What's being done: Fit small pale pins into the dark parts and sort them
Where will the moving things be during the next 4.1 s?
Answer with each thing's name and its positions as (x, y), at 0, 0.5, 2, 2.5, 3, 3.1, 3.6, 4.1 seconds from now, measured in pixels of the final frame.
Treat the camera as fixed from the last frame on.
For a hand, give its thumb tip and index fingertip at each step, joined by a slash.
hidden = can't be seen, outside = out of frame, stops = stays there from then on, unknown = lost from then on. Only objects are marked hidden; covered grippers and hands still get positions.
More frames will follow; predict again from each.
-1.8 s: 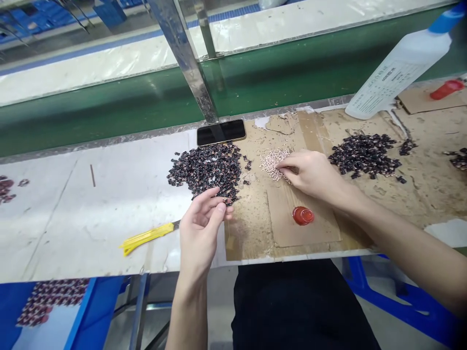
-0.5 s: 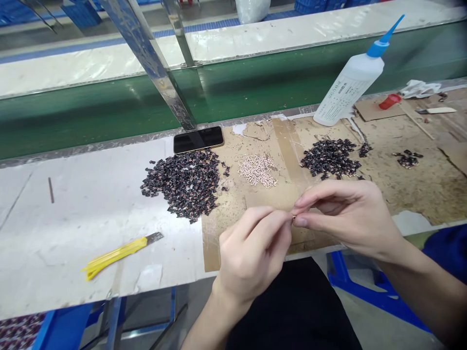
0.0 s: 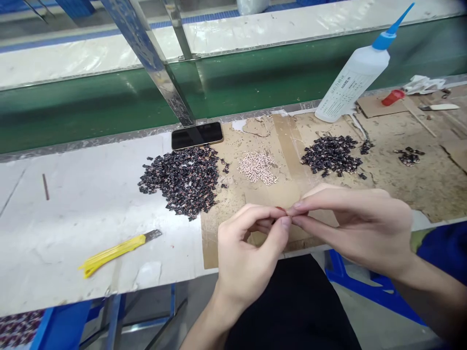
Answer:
small dark part: hidden hidden (256, 219) (294, 229) (296, 231) (295, 228) (307, 222) (319, 181)
small pale pin: (290, 218) (291, 224) (289, 218) (301, 228) (299, 230) (298, 228) hidden hidden
left hand: (286, 219)/(290, 220) (290, 224)/(293, 230) (258, 223)/(259, 215) (293, 230)/(293, 225) (292, 231)/(290, 231) (292, 230)/(289, 231) (322, 225)/(291, 233) (212, 188)/(213, 181)
right hand: (294, 219)/(293, 214) (293, 228)/(290, 226) (294, 219)/(291, 220) (301, 228)/(302, 230) (297, 233)/(297, 232) (298, 233)/(298, 230) (309, 223)/(309, 229) (324, 183)/(322, 185)

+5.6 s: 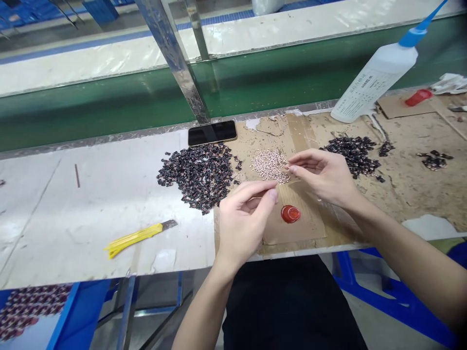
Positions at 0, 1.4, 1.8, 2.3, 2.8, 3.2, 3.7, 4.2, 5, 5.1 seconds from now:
small dark part: hidden hidden hidden (267, 215) (267, 214) (305, 224) (312, 227) (311, 230) (318, 223) (323, 209)
small pale pin: hidden (311, 214) (310, 224) (300, 216) (297, 215) (317, 222) (317, 227) (314, 230) hidden hidden
left hand: (272, 191)/(277, 185) (300, 217)/(311, 218) (299, 227)/(307, 227) (270, 221)/(269, 210) (268, 220)/(270, 210) (304, 226)/(305, 218) (309, 228)/(309, 222) (310, 231)/(309, 228) (334, 225)/(303, 225) (319, 220)/(301, 214)
right hand: (287, 169)/(285, 165) (311, 219)/(312, 218) (311, 224)/(309, 225) (307, 220)/(302, 218) (304, 220)/(299, 218) (318, 222)/(317, 225) (320, 228)/(318, 230) (316, 232)/(314, 234) (322, 226)/(319, 224) (324, 219)/(321, 222)

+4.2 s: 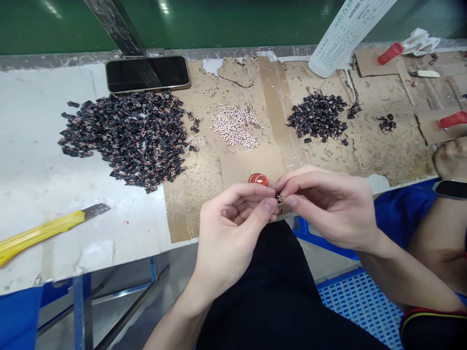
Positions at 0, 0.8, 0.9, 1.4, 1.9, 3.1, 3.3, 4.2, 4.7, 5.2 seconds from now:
small dark part: (279, 198) (286, 190) (292, 175) (308, 134) (311, 145) stops
small dark part: hidden hidden hidden hidden (165, 138) hidden hidden hidden hidden (236, 191)
small pale pin: hidden hidden hidden hidden hidden (271, 150) (271, 154) (270, 175) (271, 181) (271, 184)
left hand: (278, 200)/(277, 196) (309, 191)/(270, 195) (289, 186)/(269, 181) (170, 131)/(179, 130) (168, 142)/(162, 139) (262, 159)/(274, 151) (259, 161)/(273, 155) (264, 174)/(266, 182) (278, 196)/(277, 203) (244, 198)/(239, 186)
right hand: (285, 201)/(283, 203) (292, 192)/(290, 191) (294, 185)/(291, 188) (313, 134)/(306, 131) (248, 134)/(242, 142) (267, 162)/(276, 138) (264, 164)/(276, 143) (273, 179)/(270, 178) (278, 197)/(275, 201) (276, 184)/(276, 186)

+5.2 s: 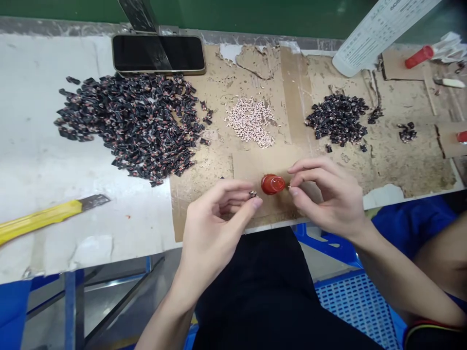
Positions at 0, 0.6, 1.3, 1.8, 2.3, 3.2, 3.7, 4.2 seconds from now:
small dark part: (252, 193) (251, 192) (303, 203) (303, 205) (310, 207) (329, 147) hidden hidden
small pale pin: (288, 188) (283, 188) (312, 203) (308, 205) hidden hidden hidden hidden
left hand: (260, 201)/(256, 188) (254, 198)/(253, 190) (303, 204)/(301, 196) (299, 204)/(300, 201) (306, 211)/(297, 218) (222, 184)/(233, 173) (220, 184)/(233, 178) (212, 182)/(216, 164)
right hand: (293, 188)/(295, 190) (288, 188)/(288, 191) (309, 202)/(317, 206) (306, 206)/(312, 210) (308, 215)/(321, 211) (333, 155)/(330, 152) (276, 133)/(268, 129) (257, 126)/(248, 133)

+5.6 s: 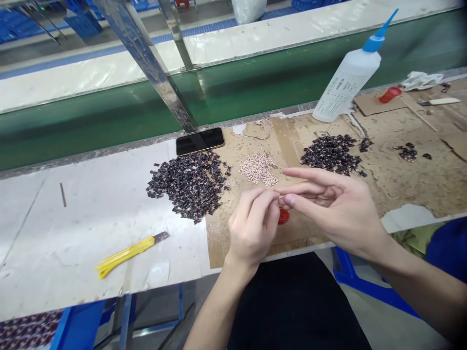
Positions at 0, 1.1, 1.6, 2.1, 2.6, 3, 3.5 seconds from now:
small dark part: hidden hidden (245, 219) (267, 220) (296, 223) (297, 224) (298, 226)
small pale pin: hidden (301, 221) (289, 217) (289, 216) (306, 221) (304, 223) (301, 225)
left hand: (272, 198)/(283, 197) (285, 227)/(290, 223) (250, 223)/(245, 214) (253, 224)/(257, 215) (295, 223)/(291, 216) (296, 224)/(291, 216) (299, 226)/(291, 225)
right hand: (283, 199)/(282, 172) (301, 220)/(303, 224) (295, 218)/(291, 219) (295, 217)/(292, 219) (306, 221)/(308, 227) (303, 222)/(306, 227) (302, 227)/(302, 230)

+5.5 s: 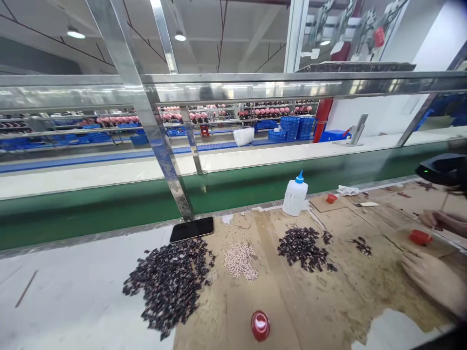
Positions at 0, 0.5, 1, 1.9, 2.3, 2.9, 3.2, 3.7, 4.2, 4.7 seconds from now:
small dark part: hidden hidden hidden hidden (230, 281) (240, 295) (245, 302) (255, 316) (230, 317) (227, 315)
small pale pin: hidden hidden hidden hidden (255, 271) (257, 297) (261, 304) (266, 299) (270, 322) (268, 324)

